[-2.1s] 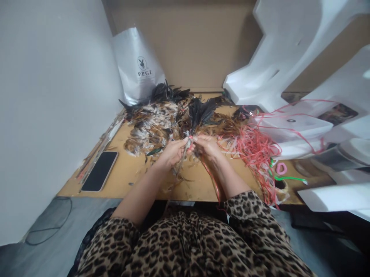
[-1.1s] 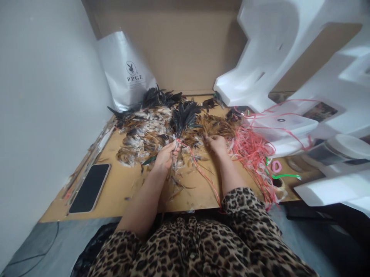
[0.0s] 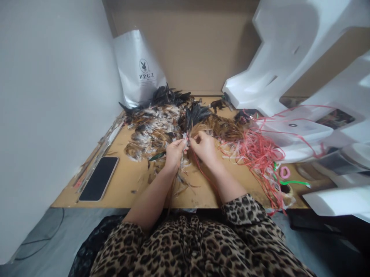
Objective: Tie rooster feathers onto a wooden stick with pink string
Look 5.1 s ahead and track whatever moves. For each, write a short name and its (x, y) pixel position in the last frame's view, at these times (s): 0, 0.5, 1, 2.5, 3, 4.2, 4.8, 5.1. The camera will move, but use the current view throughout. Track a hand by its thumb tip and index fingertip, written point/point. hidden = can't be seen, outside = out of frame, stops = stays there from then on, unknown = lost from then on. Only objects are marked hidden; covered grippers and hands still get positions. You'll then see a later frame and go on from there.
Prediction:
wooden stick with tied feathers: (186, 140) (186, 143) (187, 143) (180, 143) (186, 149) (186, 142) (183, 146) (182, 147)
long pink string: (203, 174) (206, 175) (205, 175) (209, 190) (237, 184) (214, 189) (202, 182) (199, 183)
brown feather tuft: (197, 131) (194, 132) (198, 131) (191, 136) hidden (196, 127) (187, 133) (185, 136)
left hand: (188, 140)/(188, 140) (189, 141)/(189, 143) (188, 140)/(189, 140) (180, 144)/(180, 139) (182, 158)/(186, 152) (189, 142)/(185, 141) (187, 143)/(184, 145) (184, 145)/(183, 148)
right hand: (191, 138)/(195, 142) (185, 140)/(191, 140) (192, 136)/(198, 141) (185, 150)/(181, 153) (191, 145)/(190, 148) (192, 155)/(189, 150) (185, 144)/(187, 147) (183, 146)/(187, 149)

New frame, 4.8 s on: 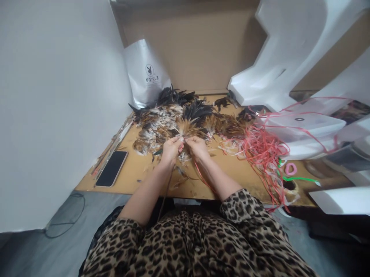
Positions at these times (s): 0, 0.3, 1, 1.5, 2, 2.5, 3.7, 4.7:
wooden stick with tied feathers: (183, 140) (182, 142) (191, 135) (194, 134) (188, 137) (181, 132) (185, 135) (189, 140)
long pink string: (201, 174) (197, 175) (207, 172) (210, 172) (209, 170) (204, 167) (206, 168) (204, 171)
brown feather tuft: hidden hidden hidden hidden hidden (210, 125) (203, 124) (196, 130)
left hand: (186, 137)/(184, 140) (184, 140)/(183, 142) (191, 138)/(190, 135) (196, 136)/(196, 136) (189, 138)/(190, 138) (182, 135)/(182, 134) (187, 137)/(187, 136) (190, 136)/(191, 139)
right hand: (185, 139)/(187, 142) (183, 141)/(187, 144) (192, 134)/(197, 139) (195, 136)/(197, 141) (189, 137)/(192, 142) (210, 135)/(209, 135) (198, 130)/(202, 133) (188, 138)/(192, 139)

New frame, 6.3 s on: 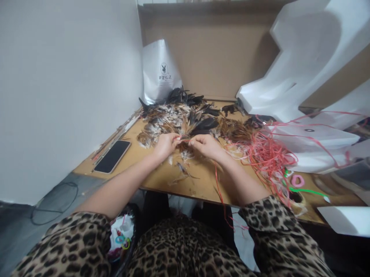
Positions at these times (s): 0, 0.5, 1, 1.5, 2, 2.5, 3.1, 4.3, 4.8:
wooden stick with tied feathers: (181, 138) (188, 155) (178, 132) (189, 137) (190, 137) (195, 135) (197, 135) (202, 136) (188, 128)
long pink string: (217, 182) (223, 182) (225, 179) (210, 178) (214, 187) (215, 185) (212, 177) (214, 176) (207, 165)
brown feather tuft: (187, 128) (198, 156) (189, 122) (197, 129) (199, 130) hidden hidden hidden hidden
left hand: (181, 142)/(183, 139) (183, 160)/(190, 158) (181, 130)/(179, 132) (192, 135)/(188, 134) (190, 136)/(190, 133) (193, 140)/(196, 131) (199, 137)/(201, 140) (203, 135)/(203, 140) (186, 131)/(189, 130)
right hand: (191, 143)/(189, 148) (194, 142)/(195, 143) (205, 158)/(203, 159) (191, 137)/(189, 141) (192, 140)/(190, 143) (195, 136)/(194, 138) (200, 137)/(199, 137) (200, 136)/(201, 140) (214, 134)/(214, 138)

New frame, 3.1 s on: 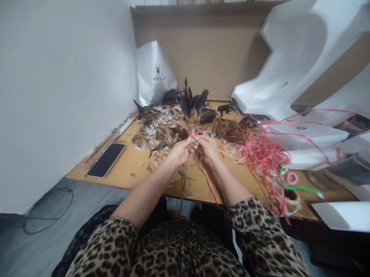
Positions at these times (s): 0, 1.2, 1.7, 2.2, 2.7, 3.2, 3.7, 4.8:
wooden stick with tied feathers: (192, 135) (197, 136) (183, 129) (183, 130) (183, 132) (183, 131) (181, 130) (180, 129)
long pink string: (207, 177) (210, 176) (203, 166) (203, 171) (204, 169) (202, 170) (200, 169) (200, 166)
clump of brown feathers: hidden (237, 131) (237, 131) (242, 134) (236, 120) (218, 127) (220, 131) hidden
left hand: (194, 138)/(196, 140) (198, 135)/(197, 141) (181, 132)/(184, 131) (181, 133)/(184, 132) (183, 134)/(186, 132) (182, 134)/(185, 133) (179, 133)/(183, 132) (179, 132)/(182, 131)
right hand: (194, 137)/(194, 138) (195, 136)/(196, 141) (209, 134)/(209, 138) (248, 141)/(250, 139) (243, 114)/(241, 117) (226, 114)/(225, 116) (230, 105)/(231, 104) (200, 141)/(199, 141)

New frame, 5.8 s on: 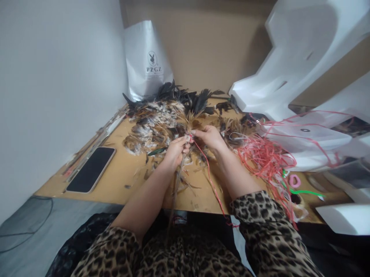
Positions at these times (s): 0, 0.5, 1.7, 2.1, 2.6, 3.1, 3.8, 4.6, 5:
long pink string: (209, 175) (207, 177) (212, 184) (212, 183) (210, 182) (212, 181) (209, 178) (207, 174) (209, 177)
brown feather tuft: (191, 123) (189, 125) (196, 123) (202, 123) (201, 124) (198, 125) (191, 125) hidden hidden
brown feather tuft: hidden hidden hidden hidden hidden hidden (227, 136) (226, 123) (193, 123)
left hand: (190, 137)/(190, 138) (192, 135)/(192, 141) (186, 137)/(189, 139) (191, 140)/(192, 129) (194, 134)/(196, 140) (195, 135)/(195, 139) (189, 137)/(188, 138) (191, 136)/(188, 138) (191, 135)/(191, 138)
right hand: (191, 132)/(192, 131) (189, 132)/(191, 134) (190, 138)/(187, 143) (193, 133)/(197, 142) (194, 137)/(198, 143) (192, 135)/(197, 142) (229, 142)/(228, 145) (228, 125)/(234, 132) (196, 130)/(202, 134)

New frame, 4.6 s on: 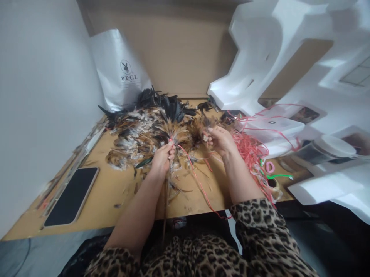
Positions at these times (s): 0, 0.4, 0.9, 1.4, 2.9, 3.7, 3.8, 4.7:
wooden stick with tied feathers: (172, 141) (173, 142) (174, 143) (174, 144) (170, 145) (176, 140) (178, 139) (179, 146)
long pink string: (195, 177) (197, 180) (196, 181) (197, 181) (196, 185) (196, 187) (196, 187) (199, 186)
brown feather tuft: (205, 127) (176, 131) (178, 133) (181, 133) (176, 132) hidden hidden hidden
left hand: (175, 142)/(173, 145) (176, 142)/(176, 145) (177, 142)/(179, 146) (178, 143)/(179, 146) (171, 143)/(173, 146) (175, 148)/(176, 137) (177, 150)/(178, 138) (181, 143)/(179, 149)
right hand: (207, 129)/(214, 134) (179, 136)/(186, 140) (176, 138)/(178, 147) (178, 141)/(184, 147) (175, 147)/(174, 150) (177, 144)/(176, 147) (177, 143)/(177, 146) (179, 145)/(182, 148)

